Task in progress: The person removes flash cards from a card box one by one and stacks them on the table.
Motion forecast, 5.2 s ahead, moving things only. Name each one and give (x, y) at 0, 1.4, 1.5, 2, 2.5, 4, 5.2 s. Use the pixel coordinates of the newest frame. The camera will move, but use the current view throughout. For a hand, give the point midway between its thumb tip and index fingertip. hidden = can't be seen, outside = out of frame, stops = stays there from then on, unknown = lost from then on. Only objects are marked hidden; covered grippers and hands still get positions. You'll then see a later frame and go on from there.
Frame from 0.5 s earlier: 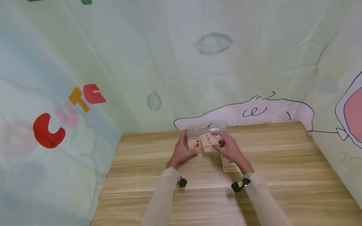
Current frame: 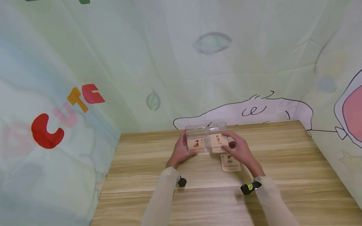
flash card with standing child picture: (219, 143) (230, 159) (230, 160) (230, 161) stops
right hand: (215, 140) (225, 156) (226, 156) (226, 157) (226, 158) (225, 159) (202, 146)

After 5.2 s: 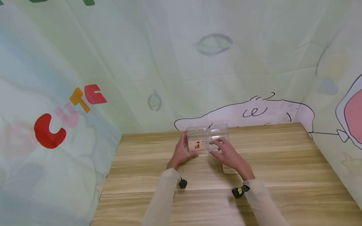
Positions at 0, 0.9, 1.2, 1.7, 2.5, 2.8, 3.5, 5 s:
flash card with red seated figure: (197, 146) (197, 146) (197, 145) (196, 145) (199, 144) (201, 143) (216, 145) (230, 163)
right hand: (202, 147) (195, 147) (195, 147) (194, 146) (195, 142) (196, 141) (211, 143) (227, 160)

